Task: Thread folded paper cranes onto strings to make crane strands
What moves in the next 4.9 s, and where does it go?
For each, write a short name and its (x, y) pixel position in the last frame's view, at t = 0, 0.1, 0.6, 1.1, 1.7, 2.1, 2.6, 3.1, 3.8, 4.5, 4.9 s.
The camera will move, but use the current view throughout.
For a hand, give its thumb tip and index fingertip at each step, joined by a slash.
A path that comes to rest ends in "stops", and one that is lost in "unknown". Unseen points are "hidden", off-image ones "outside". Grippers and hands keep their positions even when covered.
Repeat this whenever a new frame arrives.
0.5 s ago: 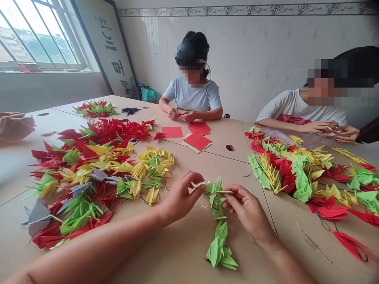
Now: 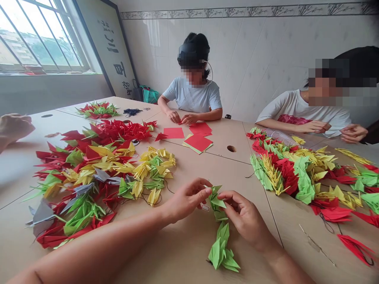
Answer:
left hand: (213, 189)/(214, 190) (212, 189)/(214, 194) (214, 195)/(210, 196) (216, 202)/(207, 200) (210, 199)/(217, 192) (209, 204)/(217, 197) (216, 209)/(212, 203) (218, 209)/(212, 207) (220, 211)/(212, 207) (219, 204)/(212, 204) (220, 201)/(213, 202)
right hand: (222, 202)/(217, 199) (223, 203)/(216, 200) (217, 199)/(221, 203) (216, 202)/(217, 207) (216, 203)/(216, 207) (217, 202)/(216, 205) (217, 206)/(219, 211) (216, 206)/(217, 213) (216, 204)/(216, 208) (216, 206)/(214, 212) (217, 206)/(216, 208)

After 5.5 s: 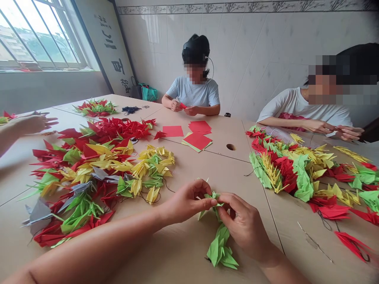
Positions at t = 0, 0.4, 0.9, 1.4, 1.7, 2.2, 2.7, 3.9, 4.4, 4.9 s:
green paper crane strand: (221, 231) (220, 232) (220, 232) (220, 233) (220, 231) (221, 230) (222, 228) (221, 221) (222, 223) (223, 218)
left hand: (219, 202)/(212, 198) (221, 204)/(209, 199) (220, 203)/(210, 199) (220, 203)/(211, 201) (217, 207)/(212, 199) (213, 205)/(213, 200) (219, 207)/(213, 205) (212, 190)/(205, 187) (211, 193)/(208, 188) (205, 181)/(200, 180)
right hand: (220, 204)/(215, 203) (222, 207)/(213, 204) (223, 207)/(215, 206) (224, 207)/(218, 209) (225, 206)/(219, 207) (220, 205)/(217, 207) (215, 205)/(217, 209) (222, 195)/(219, 197) (216, 199)/(212, 196) (220, 197)/(222, 198)

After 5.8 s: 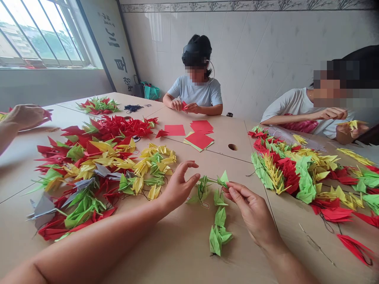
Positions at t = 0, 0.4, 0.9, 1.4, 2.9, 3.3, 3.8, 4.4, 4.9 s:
left hand: (199, 174)/(198, 168) (212, 184)/(210, 185) (212, 192)/(211, 190) (208, 195)/(213, 196) (220, 202)/(214, 202) (219, 197)/(213, 197) (220, 198)/(212, 197) (219, 199)/(214, 198) (220, 200)/(214, 201)
right hand: (229, 188)/(224, 183) (226, 199)/(218, 185) (223, 194)/(222, 195) (220, 196)/(221, 191) (218, 199)/(214, 206) (220, 199)/(224, 194) (222, 204)/(216, 203) (220, 197)/(220, 194) (214, 201)/(214, 209)

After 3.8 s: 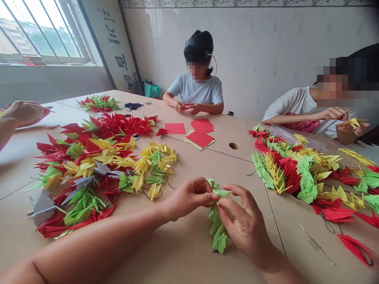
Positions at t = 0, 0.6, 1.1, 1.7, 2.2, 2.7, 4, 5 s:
left hand: (220, 197)/(212, 196) (220, 198)/(214, 197) (220, 199)/(214, 200) (221, 202)/(216, 201) (222, 202)/(214, 201) (221, 205)/(216, 198) (220, 200)/(213, 197) (212, 193)/(211, 182)
right hand: (222, 203)/(216, 202) (221, 196)/(221, 193) (215, 200)/(214, 208) (219, 198)/(214, 202) (217, 199)/(209, 201) (220, 197)/(210, 198) (219, 197)/(210, 200) (217, 201)/(215, 200)

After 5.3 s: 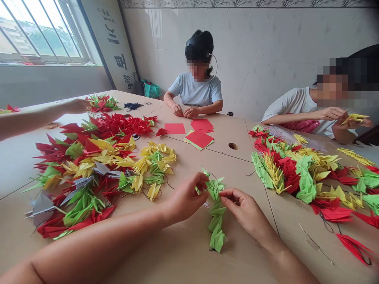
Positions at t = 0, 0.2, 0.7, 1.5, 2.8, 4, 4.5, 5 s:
green paper crane strand: (216, 212) (216, 211) (215, 212) (210, 212) (208, 211) (209, 207) stops
left hand: (208, 193)/(210, 186) (212, 194)/(211, 193) (207, 199)/(211, 196) (220, 204)/(211, 200) (218, 198)/(213, 194) (219, 196)/(214, 196) (216, 198)/(214, 194) (218, 204)/(216, 194)
right hand: (220, 196)/(217, 196) (220, 197)/(216, 197) (219, 198)/(216, 196) (216, 199)/(215, 206) (216, 201)/(215, 198) (218, 202)/(217, 208) (217, 205)/(212, 209) (219, 197)/(220, 194)

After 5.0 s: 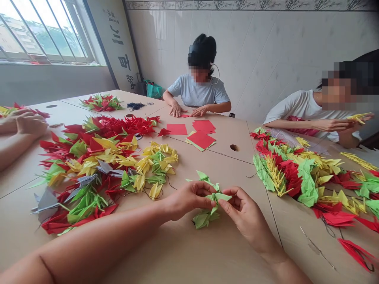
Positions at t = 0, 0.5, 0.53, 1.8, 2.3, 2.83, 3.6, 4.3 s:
green paper crane strand: (209, 207) (210, 205) (210, 205) (210, 207) (210, 205) (209, 205) (209, 204) (212, 194)
left hand: (219, 205)/(217, 195) (218, 207)/(216, 197) (217, 207)/(216, 197) (223, 206)/(215, 204) (221, 200)/(216, 201) (221, 199)/(215, 200) (215, 198)/(213, 194) (204, 208)/(213, 188)
right hand: (220, 199)/(221, 195) (215, 203)/(216, 209) (215, 203)/(216, 209) (217, 203)/(218, 210) (219, 200)/(219, 208) (219, 199)/(219, 209) (221, 197)/(225, 208) (227, 193)/(229, 201)

